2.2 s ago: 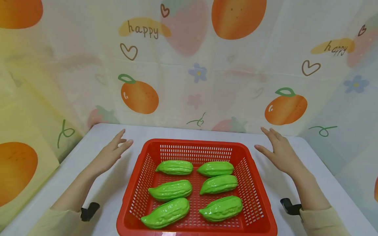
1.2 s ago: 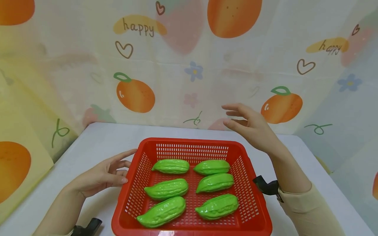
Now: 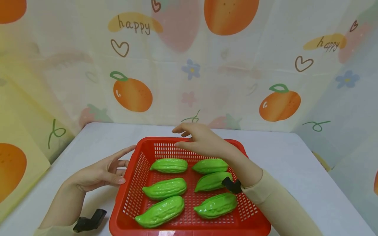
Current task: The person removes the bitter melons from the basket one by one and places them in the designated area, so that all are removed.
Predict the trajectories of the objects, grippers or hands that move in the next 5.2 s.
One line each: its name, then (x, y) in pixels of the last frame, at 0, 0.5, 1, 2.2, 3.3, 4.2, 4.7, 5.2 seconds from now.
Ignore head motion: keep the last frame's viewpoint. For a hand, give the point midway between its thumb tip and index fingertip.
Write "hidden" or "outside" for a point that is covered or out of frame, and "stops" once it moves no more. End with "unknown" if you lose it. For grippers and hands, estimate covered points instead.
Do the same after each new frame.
green bitter melon: (169, 166) (169, 166) (169, 166) (168, 168) (172, 162) (179, 146) (189, 138) (202, 132)
right hand: (171, 139) (164, 149) (168, 157) (172, 166) (175, 159) (182, 145) (192, 138) (205, 131)

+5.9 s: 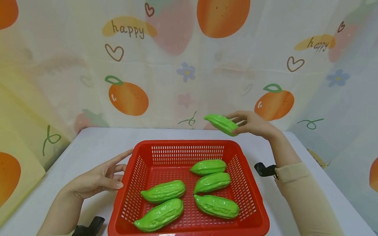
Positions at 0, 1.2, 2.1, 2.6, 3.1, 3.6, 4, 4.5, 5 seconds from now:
green bitter melon: (222, 125) (246, 136) (248, 143) stops
right hand: (225, 126) (245, 138) (248, 145) (249, 146) (250, 145) (250, 145) (250, 145) (253, 139) (249, 127)

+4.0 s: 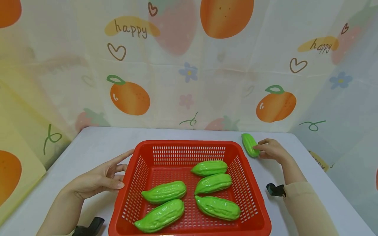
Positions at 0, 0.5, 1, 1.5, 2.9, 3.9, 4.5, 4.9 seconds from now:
right hand: (252, 146) (255, 140) (251, 128) (243, 119) (197, 130) (168, 159) (164, 178) (165, 182)

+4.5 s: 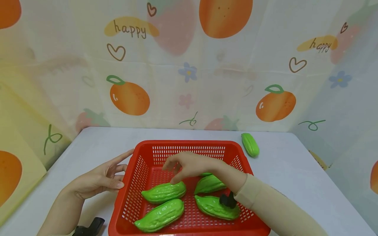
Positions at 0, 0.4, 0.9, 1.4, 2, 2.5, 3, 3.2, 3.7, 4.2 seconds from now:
green bitter melon: (165, 192) (165, 192) (165, 192) (164, 192) (164, 192) (165, 192) (165, 187) (164, 184) (168, 170) (179, 152)
right hand: (164, 178) (165, 182) (168, 186) (169, 189) (170, 189) (170, 188) (170, 183) (170, 181) (173, 168) (184, 152)

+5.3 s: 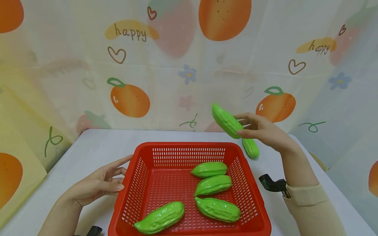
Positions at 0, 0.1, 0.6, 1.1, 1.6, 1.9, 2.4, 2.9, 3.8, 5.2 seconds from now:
green bitter melon: (227, 121) (230, 120) (243, 118) (257, 122) (263, 131) (265, 136) (266, 143) stops
right hand: (230, 126) (233, 125) (246, 122) (257, 126) (264, 134) (266, 140) (268, 147) (267, 148) (267, 148) (272, 141)

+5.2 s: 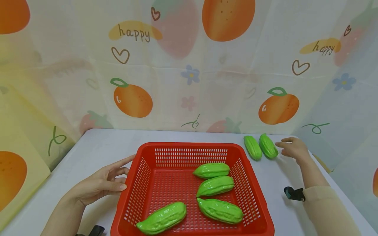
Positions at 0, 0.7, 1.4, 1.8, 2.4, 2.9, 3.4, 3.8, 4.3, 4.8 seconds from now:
right hand: (275, 142) (268, 130) (244, 119) (232, 120) (210, 127) (185, 149) (169, 170) (164, 185) (164, 200) (167, 207)

